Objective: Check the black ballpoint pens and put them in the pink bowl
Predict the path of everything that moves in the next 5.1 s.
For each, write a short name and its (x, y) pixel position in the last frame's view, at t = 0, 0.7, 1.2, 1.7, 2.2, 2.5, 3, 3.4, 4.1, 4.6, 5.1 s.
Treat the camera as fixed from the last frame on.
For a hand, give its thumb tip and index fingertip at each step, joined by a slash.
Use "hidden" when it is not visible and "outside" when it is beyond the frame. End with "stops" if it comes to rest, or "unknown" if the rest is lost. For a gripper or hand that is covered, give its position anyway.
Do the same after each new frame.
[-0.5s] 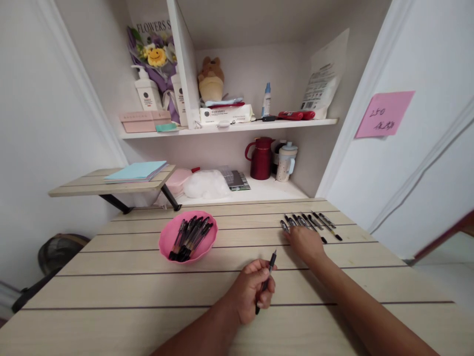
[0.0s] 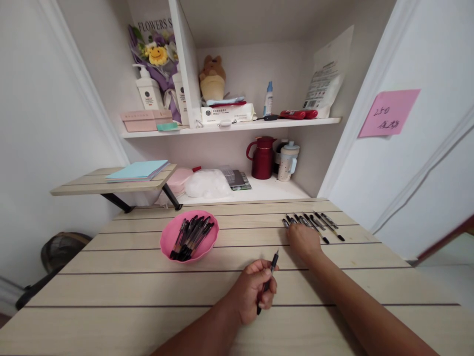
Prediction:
black ballpoint pen: (267, 282) (260, 270) (277, 236) (283, 226) stops
black ballpoint pen: hidden hidden hidden hidden hidden hidden hidden hidden (271, 301) (276, 307) (262, 288)
clear and black pen cap: hidden hidden hidden hidden hidden hidden hidden hidden (278, 269) (282, 271) (298, 233)
left hand: (272, 271)/(275, 269) (261, 261)/(259, 258) (255, 255)/(256, 248) (260, 260)/(261, 252) (262, 261)/(262, 253) (262, 262)/(263, 255) (199, 237)/(200, 235) (195, 237)/(195, 242) (279, 286)/(278, 288) (285, 296)/(287, 282) (267, 277)/(271, 268)
right hand: (293, 234)/(292, 236) (273, 276)/(280, 287) (285, 249)/(284, 254) (291, 239)/(291, 237) (289, 238)/(291, 237) (286, 241)/(287, 240) (265, 287)/(264, 287) (257, 285)/(256, 289) (279, 256)/(269, 260) (288, 249)/(277, 255) (294, 230)/(292, 229)

